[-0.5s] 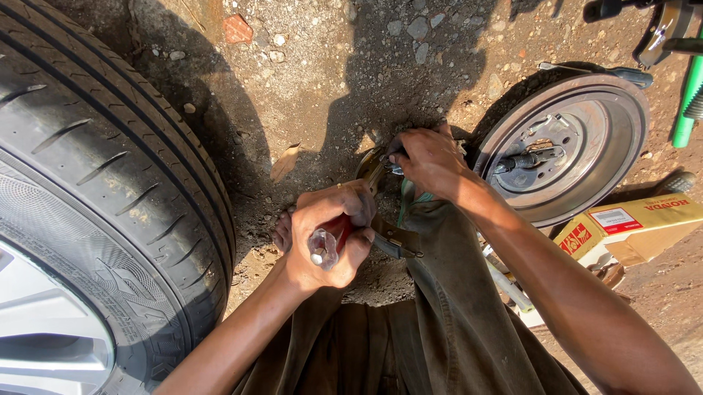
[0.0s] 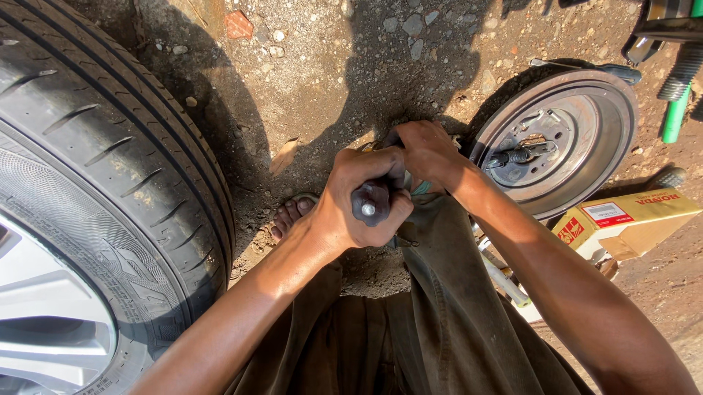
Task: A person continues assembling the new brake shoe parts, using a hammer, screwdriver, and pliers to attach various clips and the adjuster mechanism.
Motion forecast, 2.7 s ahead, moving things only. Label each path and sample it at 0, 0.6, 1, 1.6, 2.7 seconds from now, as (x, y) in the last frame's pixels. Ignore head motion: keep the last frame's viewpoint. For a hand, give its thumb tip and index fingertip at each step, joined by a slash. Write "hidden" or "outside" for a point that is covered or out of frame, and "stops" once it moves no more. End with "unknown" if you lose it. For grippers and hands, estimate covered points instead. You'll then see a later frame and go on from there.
red-handled screwdriver: (371, 202) (376, 136) (359, 131) (361, 168) (365, 172)
curved metal brake shoe: (366, 201) (363, 216) (364, 214) (373, 229) (372, 231)
left hand: (398, 195)/(397, 200) (409, 140)/(404, 152) (398, 134)/(390, 147) (387, 161)/(382, 170) (401, 170)/(394, 176)
right hand: (397, 153)/(394, 147) (399, 162)/(402, 160) (393, 156)/(397, 151) (379, 161)/(383, 151) (389, 159)/(391, 149)

